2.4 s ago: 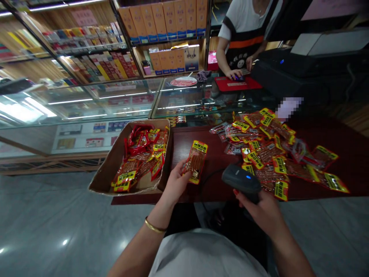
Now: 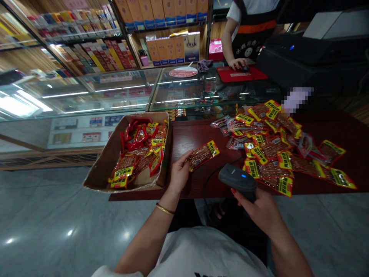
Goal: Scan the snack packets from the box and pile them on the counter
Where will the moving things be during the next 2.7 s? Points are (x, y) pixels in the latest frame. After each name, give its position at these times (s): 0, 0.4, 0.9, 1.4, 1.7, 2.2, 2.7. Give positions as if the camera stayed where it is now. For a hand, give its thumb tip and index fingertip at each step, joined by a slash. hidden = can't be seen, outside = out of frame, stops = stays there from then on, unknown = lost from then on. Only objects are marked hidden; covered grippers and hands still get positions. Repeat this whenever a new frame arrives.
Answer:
black handheld barcode scanner: (238, 180) (237, 181) (254, 183) (263, 182) (250, 178) (238, 177) (243, 177)
yellow-edged spicy snack packet: (202, 155) (203, 154) (259, 134) (296, 125) (294, 132) stops
left hand: (191, 161)/(193, 152) (192, 161)/(194, 152) (244, 142)/(257, 130) (292, 127)/(300, 123) (218, 142)/(222, 131) (137, 157)/(142, 150) (132, 151)/(138, 145)
right hand: (234, 191)/(233, 191) (233, 191)/(233, 194) (250, 192)/(246, 188) (259, 191)/(256, 191) (247, 188)/(246, 191) (231, 189)/(234, 190) (236, 189)/(238, 192)

